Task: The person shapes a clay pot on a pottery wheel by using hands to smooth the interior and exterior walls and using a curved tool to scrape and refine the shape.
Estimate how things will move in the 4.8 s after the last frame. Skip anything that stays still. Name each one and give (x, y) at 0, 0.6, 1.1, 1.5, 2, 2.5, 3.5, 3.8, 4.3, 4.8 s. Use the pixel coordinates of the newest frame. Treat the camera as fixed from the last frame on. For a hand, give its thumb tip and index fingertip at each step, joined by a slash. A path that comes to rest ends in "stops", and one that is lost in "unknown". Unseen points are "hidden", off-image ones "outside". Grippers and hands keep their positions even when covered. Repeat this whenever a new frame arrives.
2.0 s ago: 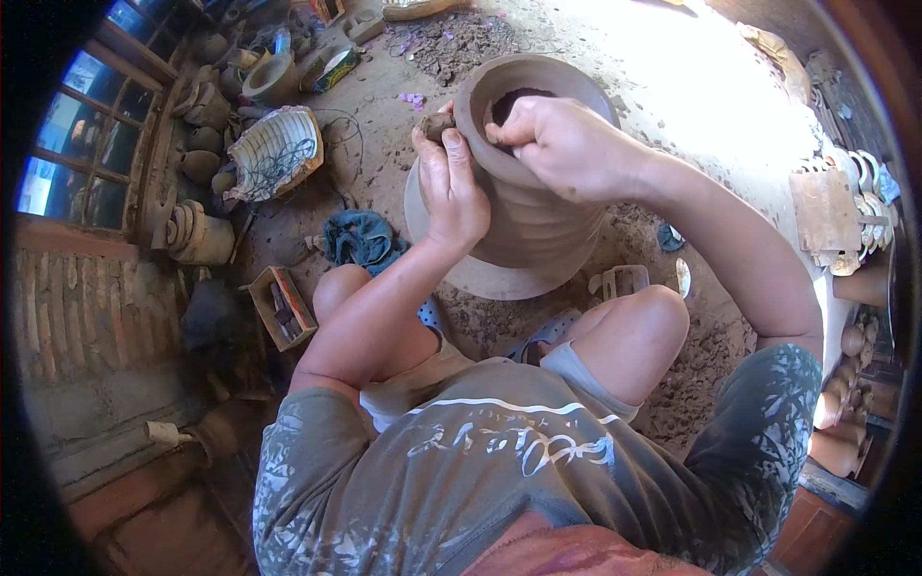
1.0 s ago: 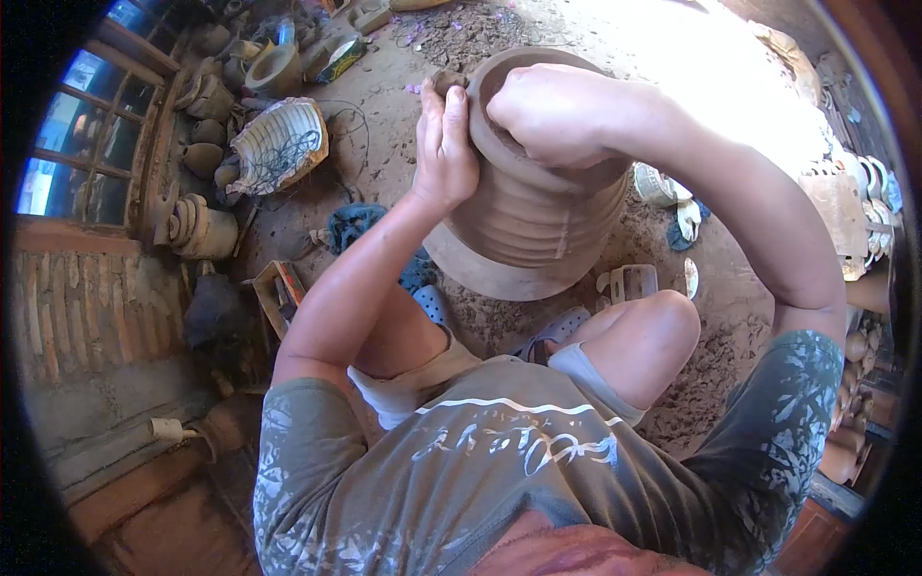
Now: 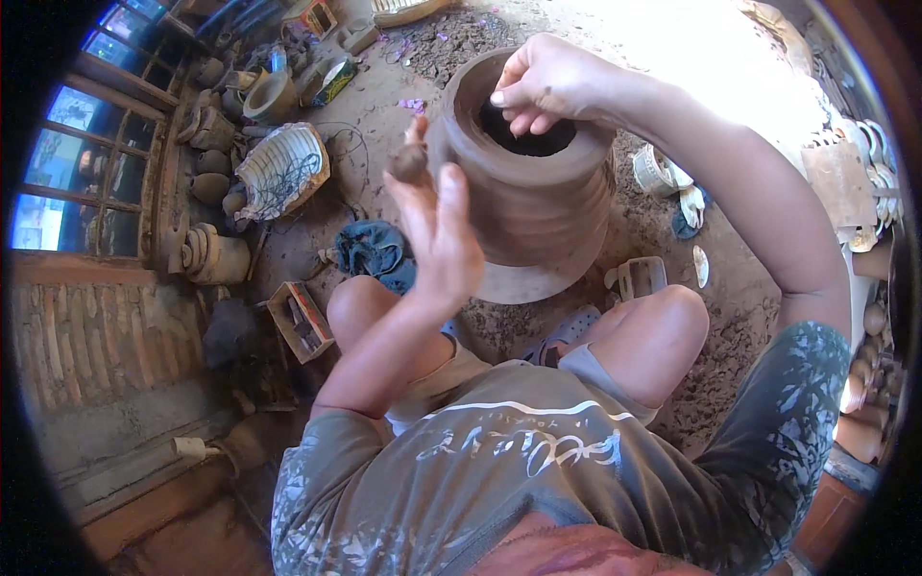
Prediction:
ribbed clay pot: (530, 170) (532, 173) (517, 175) (516, 175) (517, 172) (518, 173) (523, 182) (514, 181) (524, 169) (524, 169)
small lump of clay: (408, 163) (425, 111) (472, 34) (395, 59) (445, 53) (536, 23) (430, 78) (469, 39) (447, 2) (421, 34)
left hand: (449, 166)/(414, 123) (466, 125)/(439, 81) (496, 59)/(509, 44) (444, 62)/(428, 50) (464, 71)/(466, 55) (560, 67)/(546, 29) (449, 88)/(447, 69) (489, 75)/(495, 51) (475, 19)/(481, 43) (589, 290)/(585, 291)
right hand: (493, 96)/(502, 105) (485, 131)/(505, 151) (488, 154)/(515, 169) (467, 128)/(482, 150) (476, 141)/(498, 160) (496, 157)/(529, 170) (528, 144)/(525, 141) (527, 162)/(528, 159) (615, 181)/(601, 144) (594, 305)/(594, 277)

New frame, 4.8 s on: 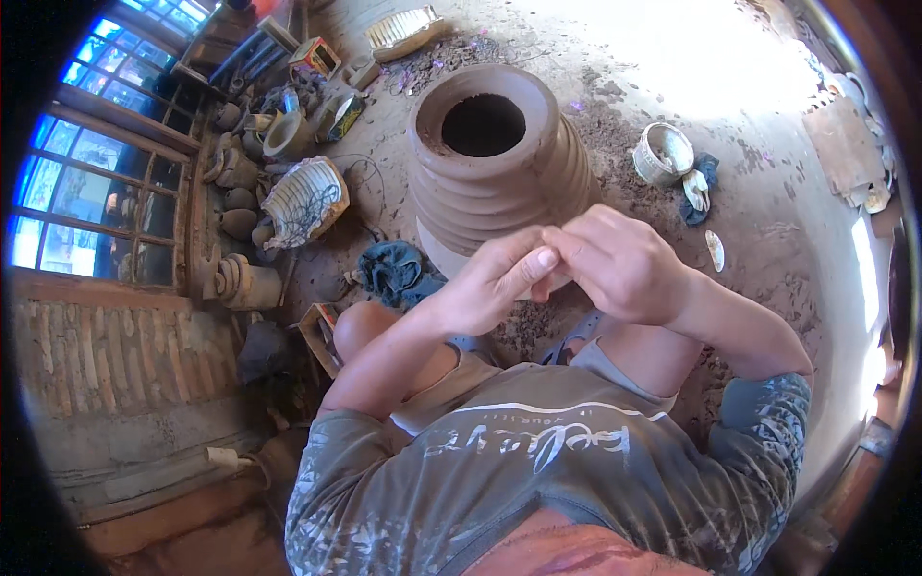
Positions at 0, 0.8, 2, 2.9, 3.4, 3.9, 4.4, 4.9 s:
small lump of clay: (388, 67) (373, 109) (415, 137) (417, 156) (413, 83) (402, 161) (409, 86) (389, 67)
left hand: (556, 257)/(563, 265) (391, 114)/(389, 105) (421, 141)/(421, 128) (469, 150)/(422, 130) (434, 108)/(426, 77) (418, 148)/(408, 136) (424, 100)/(424, 82) (415, 66)/(412, 67)
right hand: (569, 273)/(561, 246) (610, 187)/(613, 185) (481, 125)/(487, 121) (451, 117)/(463, 132) (457, 134)/(474, 144) (455, 151)/(475, 161) (455, 158)/(484, 163) (487, 159)/(509, 151)

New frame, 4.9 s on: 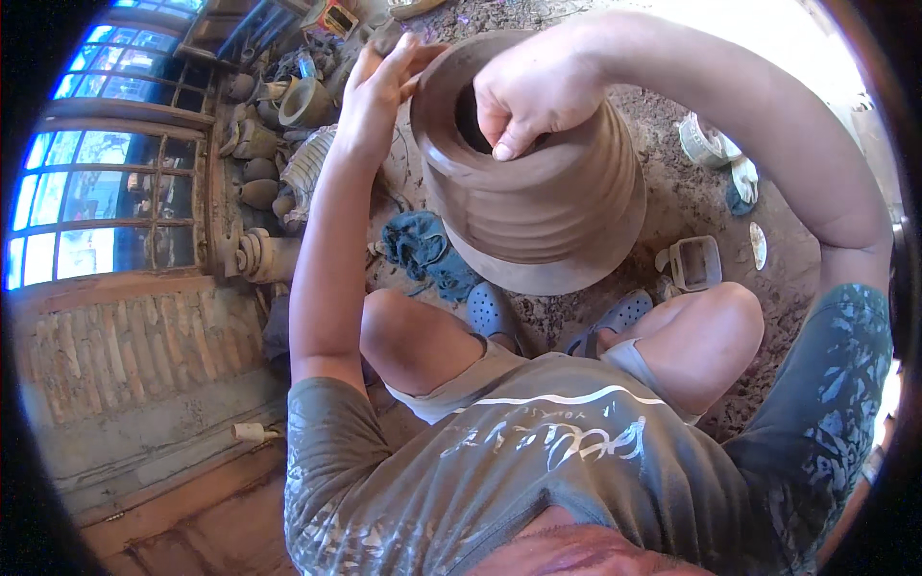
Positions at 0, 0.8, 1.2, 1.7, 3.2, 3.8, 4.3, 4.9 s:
ribbed clay pot: (527, 161) (524, 147) (524, 158) (512, 270) (545, 145) (533, 137) (548, 160) (532, 168)
round pottery wheel: (545, 236) (545, 236) (537, 250) (519, 332) (563, 232) (550, 238) (537, 258) (518, 259)
small lump of clay: (386, 40) (392, 66) hidden hidden hidden hidden hidden hidden
curved blue scraper: hidden hidden hidden hidden hidden (744, 332) (662, 117) (569, 159)
left hand: (416, 38)/(416, 37) (440, 79)/(419, 53) (377, 104)/(393, 100) (621, 398)/(602, 387) (474, 148)/(465, 91) (508, 153)/(448, 94) (573, 161)/(422, 94) (570, 173)/(429, 91)
right hand: (508, 155)/(536, 144) (715, 338)/(711, 338) (791, 337)/(788, 333) (624, 412)/(646, 404) (645, 409)/(649, 399) (749, 324)/(745, 317) (658, 123)/(653, 99) (569, 161)/(561, 145)

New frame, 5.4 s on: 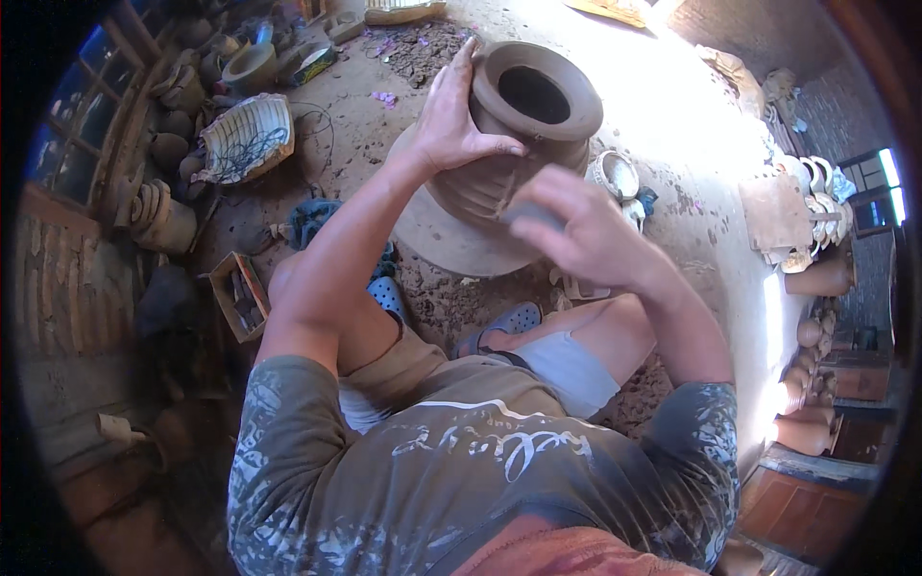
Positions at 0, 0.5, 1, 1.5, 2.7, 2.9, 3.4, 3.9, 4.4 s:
round pottery wheel: (470, 219) (478, 217) (478, 215) (476, 214) (475, 214) (474, 214) (489, 210) stops
curved blue scraper: (533, 217) (488, 93) (500, 51) (495, 83) (482, 95) (547, 137) (500, 55) (495, 98) (512, 82)
left hand: (523, 154)/(463, 41) (539, 156)/(460, 74) (527, 149)/(459, 61) (517, 147)/(460, 61) (534, 158)/(457, 67) (529, 159)/(455, 66) (534, 165)/(442, 75) (509, 151)/(446, 60) (499, 142)/(459, 52)
right hand: (531, 207)/(524, 188) (499, 89)/(485, 77) (503, 54)/(501, 38) (494, 93)/(483, 80) (503, 93)/(490, 82) (558, 120)/(542, 114) (499, 57)/(496, 43) (487, 93)/(477, 82) (506, 65)/(498, 55)

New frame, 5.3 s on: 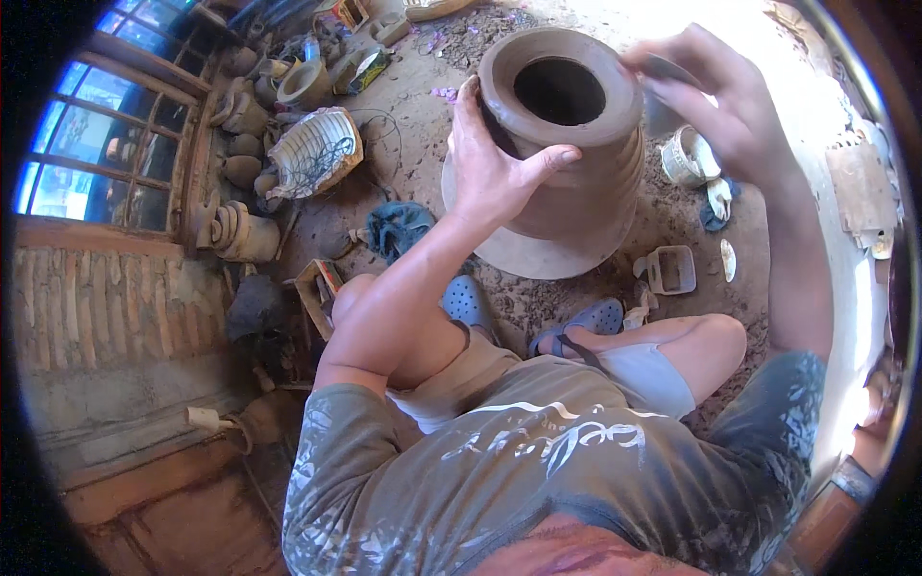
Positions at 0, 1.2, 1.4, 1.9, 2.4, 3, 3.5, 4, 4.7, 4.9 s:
round pottery wheel: (539, 222) (544, 227) (545, 224) (547, 226) (557, 229) (551, 227) (558, 227) (560, 228) (547, 225) (542, 226)
curved blue scraper: (670, 75) (620, 114) (585, 134) (607, 136) (647, 177) (577, 139) (697, 167) (664, 194) (560, 158) (562, 168)
left hand: (578, 160)/(468, 73) (597, 136)/(481, 70) (587, 140)/(482, 72) (586, 141)/(484, 76) (557, 141)/(444, 59) (550, 145)/(466, 61) (546, 147)/(468, 56) (567, 142)/(456, 46) (529, 141)/(499, 75) (528, 141)/(498, 76)
right hand: (651, 98)/(635, 77) (630, 137)/(625, 114) (608, 151)/(602, 133) (624, 137)/(618, 125) (646, 156)/(639, 148) (600, 128)/(602, 128) (721, 155)/(714, 138) (661, 194)/(665, 171) (579, 180)/(561, 153) (590, 188)/(570, 161)

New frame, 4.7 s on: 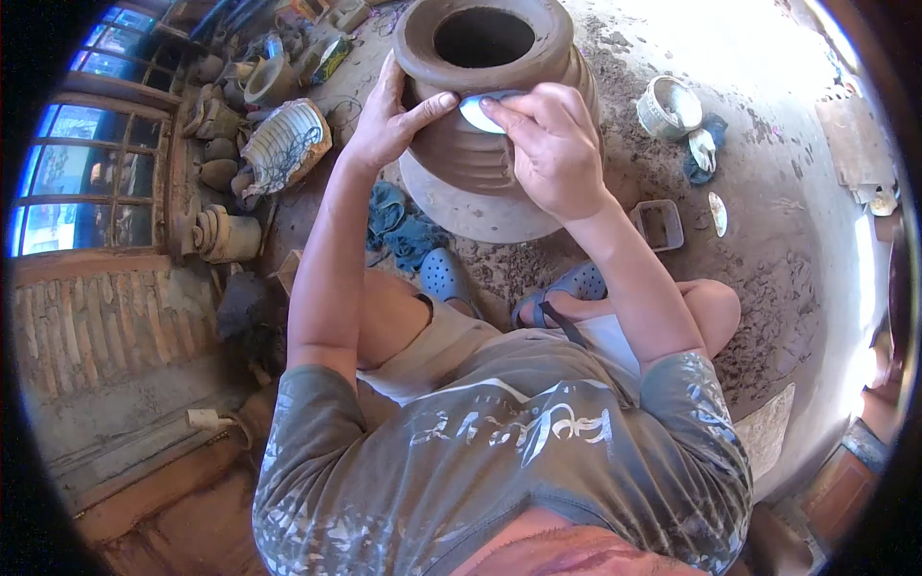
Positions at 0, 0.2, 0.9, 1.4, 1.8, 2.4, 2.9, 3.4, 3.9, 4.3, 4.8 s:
ribbed clay pot: (493, 95) (492, 93) (493, 93) (493, 88) (488, 84) (487, 81) (485, 87) (484, 83) (490, 88) (492, 89) (470, 86)
round pottery wheel: (493, 184) (489, 186) (493, 185) (498, 182) (509, 179) (510, 184) (515, 184) (527, 174) (525, 176) (527, 176) (516, 171)
curved blue scraper: (487, 111) (491, 121) (526, 105) (570, 105) (519, 91) (575, 73) (569, 62) (472, 148) (371, 276) (677, 233) (685, 380)
left hand: (457, 101)/(424, 42) (458, 101)/(424, 43) (469, 103)/(425, 41) (464, 101)/(420, 46) (452, 103)/(414, 47) (465, 103)/(410, 48) (462, 101)/(407, 49) (448, 108)/(387, 57) (465, 103)/(398, 54) (456, 88)/(403, 40) (426, 68)/(391, 38)
right hand: (514, 132)/(486, 105) (527, 138)/(496, 111) (547, 122)/(524, 99) (579, 123)/(570, 105) (528, 87)/(527, 93) (583, 68)/(572, 56) (595, 53)/(580, 33) (485, 125)/(523, 61) (377, 267)/(353, 212) (687, 230)/(686, 211) (690, 381)/(693, 375)

